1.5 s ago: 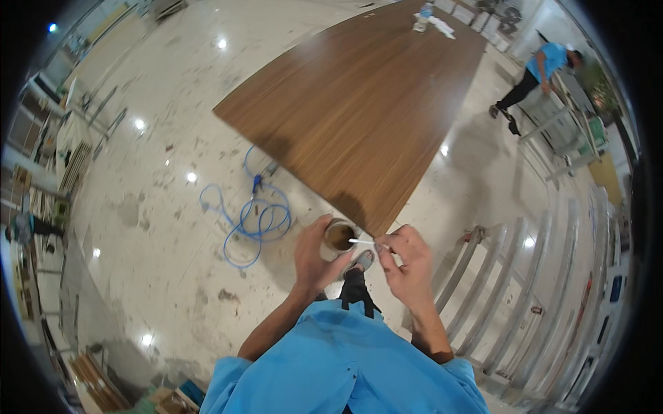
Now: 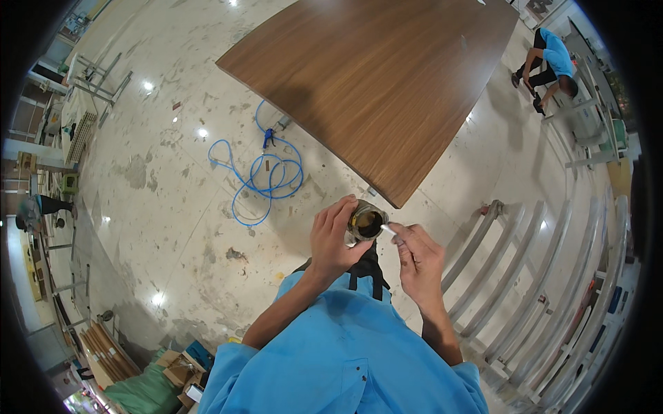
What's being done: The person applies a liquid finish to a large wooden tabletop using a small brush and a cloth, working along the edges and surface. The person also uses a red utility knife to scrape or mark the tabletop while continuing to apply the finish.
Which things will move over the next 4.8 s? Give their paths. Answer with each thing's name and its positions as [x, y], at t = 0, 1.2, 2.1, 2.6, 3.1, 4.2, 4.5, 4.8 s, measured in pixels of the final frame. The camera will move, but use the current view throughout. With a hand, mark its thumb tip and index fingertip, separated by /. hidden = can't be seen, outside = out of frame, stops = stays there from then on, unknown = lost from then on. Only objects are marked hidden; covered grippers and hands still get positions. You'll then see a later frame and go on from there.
small jar of brown finish: [366, 221] [377, 229] [345, 228] [335, 233] [338, 232] [380, 236] [382, 239] [378, 235]
small white brush: [391, 231] [385, 237] [406, 228] [397, 218] [400, 221] [390, 244] [393, 242] [401, 255]
left hand: [367, 238]/[355, 202] [373, 246]/[368, 213] [353, 241]/[338, 209] [346, 246]/[327, 215] [347, 245]/[330, 213] [374, 252]/[374, 220] [376, 253]/[376, 222] [373, 252]/[370, 220]
right hand: [400, 237]/[394, 228] [393, 242]/[399, 238] [406, 234]/[409, 233] [400, 225]/[403, 224] [400, 228]/[403, 227] [400, 252]/[401, 246] [397, 250]/[400, 246] [405, 261]/[410, 258]

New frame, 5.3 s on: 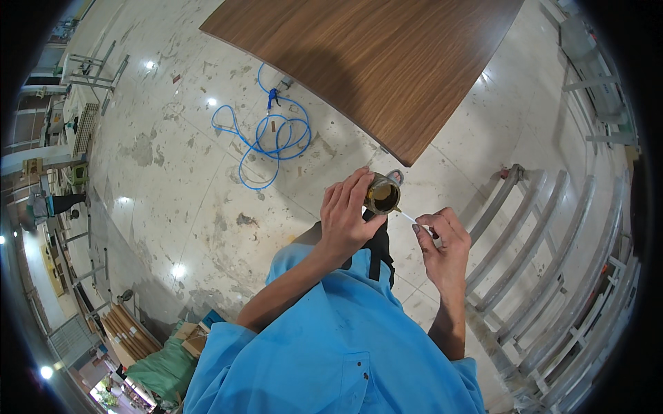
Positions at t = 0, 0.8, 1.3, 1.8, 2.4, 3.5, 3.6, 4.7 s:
small jar of brown finish: [381, 194] [367, 192] [338, 195] [337, 196] [335, 197] [338, 203] [338, 203] [339, 196]
small white brush: [412, 220] [405, 207] [401, 180] [405, 184] [401, 181] [402, 186] [402, 185] [408, 182]
left hand: [380, 209]/[371, 176] [376, 211]/[359, 174] [349, 210]/[328, 180] unknown
right hand: [416, 229]/[421, 224] [408, 216]/[410, 212] [401, 189]/[400, 191] [402, 191]/[402, 193] [400, 189]/[398, 192] [403, 193]/[403, 195] [403, 194]/[403, 195] [409, 187]/[410, 188]

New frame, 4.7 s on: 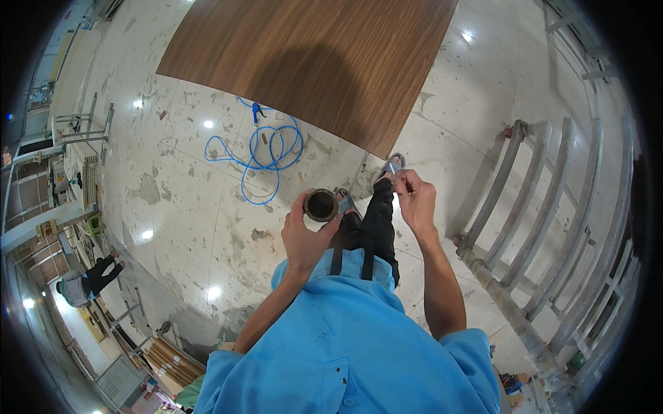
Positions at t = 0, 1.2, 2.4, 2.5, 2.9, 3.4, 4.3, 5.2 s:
small jar of brown finish: [321, 205] [320, 205] [390, 285] [396, 304] [388, 370] [375, 413] outside [279, 391]
small white brush: [395, 172] [387, 172] [410, 247] [415, 265] [408, 350] outside outside [278, 387]
black cloth: hidden hidden hidden hidden [341, 411] [341, 411] [342, 413] [320, 372]
left hand: [337, 218]/[311, 192] [335, 219]/[309, 192] [383, 299]/[400, 261] [386, 317]/[410, 284] [374, 369]/[407, 370] [366, 410]/outside outside [282, 391]/[279, 392]
right hand: [397, 176]/[398, 177] [388, 181]/[389, 182] [407, 256]/[407, 254] [410, 273]/[409, 271] [406, 344]/[406, 338] [340, 376]/[342, 374] [327, 400]/[324, 400] [333, 363]/[332, 360]

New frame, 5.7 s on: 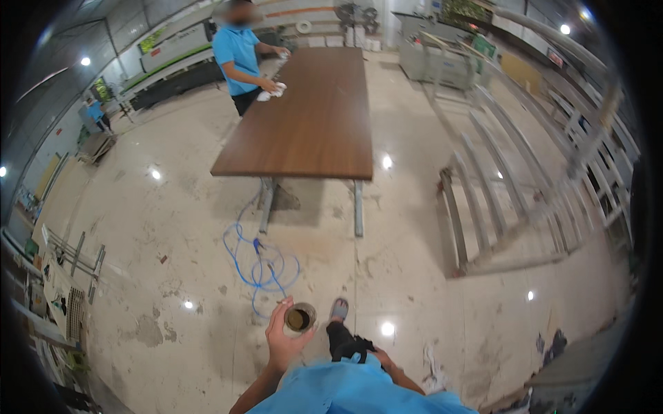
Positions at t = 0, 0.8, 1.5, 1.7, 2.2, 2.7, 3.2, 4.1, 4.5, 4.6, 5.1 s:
small jar of brown finish: [299, 318] [295, 173] [302, 178] [302, 177] [296, 176] [284, 179] [291, 185] [294, 188] [297, 186] [299, 187] [249, 225]
small white brush: [284, 301] [287, 163] [290, 168] [289, 167] [285, 164] [274, 168] [281, 173] [284, 176] [284, 175] [285, 179] [216, 273]
black cloth: [363, 347] [439, 225] [368, 158] [386, 196] [376, 184] [354, 185] [386, 176] [351, 174] [358, 213] [372, 220] [299, 206]
left hand: [313, 327]/[291, 303] [304, 184]/[292, 161] [311, 189]/[296, 166] [311, 188]/[296, 166] [303, 188]/[290, 164] [293, 190]/[277, 168] [299, 196]/[285, 173] [304, 197]/[287, 178] [310, 195]/[290, 177] [312, 196]/[293, 178] [263, 224]/[236, 221]
right hand: [363, 351]/[365, 351] [446, 218]/[447, 214] [376, 184]/[371, 177] [400, 216]/[398, 208] [366, 209]/[374, 203] [363, 205]/[370, 201] [382, 201]/[380, 187] [338, 217]/[343, 208] [360, 241]/[363, 238] [362, 241]/[362, 242] [299, 203]/[294, 199]

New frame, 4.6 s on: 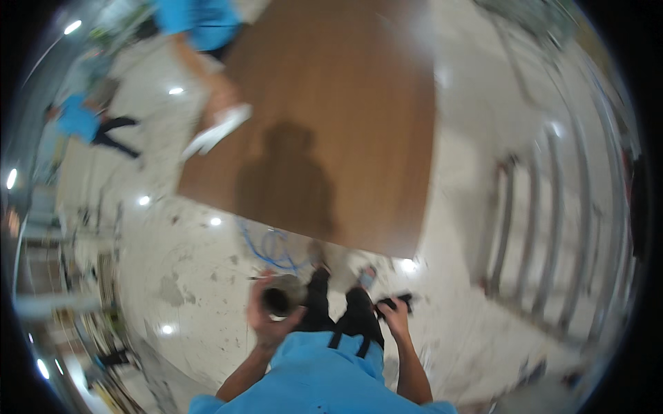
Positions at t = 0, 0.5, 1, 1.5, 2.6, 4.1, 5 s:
small jar of brown finish: [282, 296] [224, 330] [183, 392] [173, 409] [139, 404] [117, 396] [114, 398]
small white brush: [260, 277] [205, 363] [184, 397] outside [140, 408] [119, 399] [116, 401]
black cloth: [394, 305] [299, 262] [206, 328] [167, 353] [152, 356] [119, 378] [122, 383]
left hand: [302, 307]/[272, 277] [240, 331]/[208, 323] [185, 389]/[179, 393] [170, 402]/[172, 412] [138, 400]/[138, 406] [116, 393]/[119, 398] [111, 394]/[117, 401]
right hand: [378, 302]/[378, 299] [295, 262]/[291, 244] [178, 331]/[184, 326] [158, 351]/[162, 353] [150, 358]/[152, 356] [118, 377]/[118, 377] [125, 391]/[127, 394]

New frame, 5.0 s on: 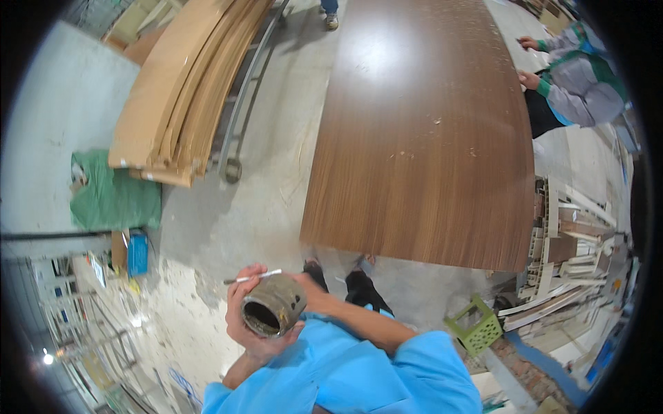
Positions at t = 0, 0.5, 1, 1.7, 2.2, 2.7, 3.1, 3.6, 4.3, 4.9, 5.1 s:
small jar of brown finish: [273, 304] [251, 303] [280, 308] [368, 266] [392, 261] [416, 338] [459, 380] [502, 394] [515, 386] [400, 410] [369, 405]
small white brush: [253, 276] [229, 283] [255, 290] [342, 263] [408, 237] [442, 330] [478, 372] hidden hidden [380, 410] [362, 399]
black cloth: [425, 230] [415, 221] [347, 288] [369, 291] [370, 283] [383, 324] [436, 390] [467, 396] [497, 398] outside outside
left hand: [308, 327]/[252, 274] [281, 312]/[232, 281] [306, 315]/[260, 286] [379, 275]/[371, 243] [396, 275]/[408, 242] [404, 349]/[435, 334] [451, 387]/[473, 377] [495, 402]/[512, 389] [507, 395]/[523, 381] [411, 410]/[405, 406] [380, 406]/[367, 403]
right hand: [287, 293]/[276, 282] [400, 235]/[421, 212] [301, 300]/[298, 287] [402, 249]/[356, 248] [405, 253]/[385, 245] [404, 314]/[402, 304] [466, 400]/[467, 396] unknown

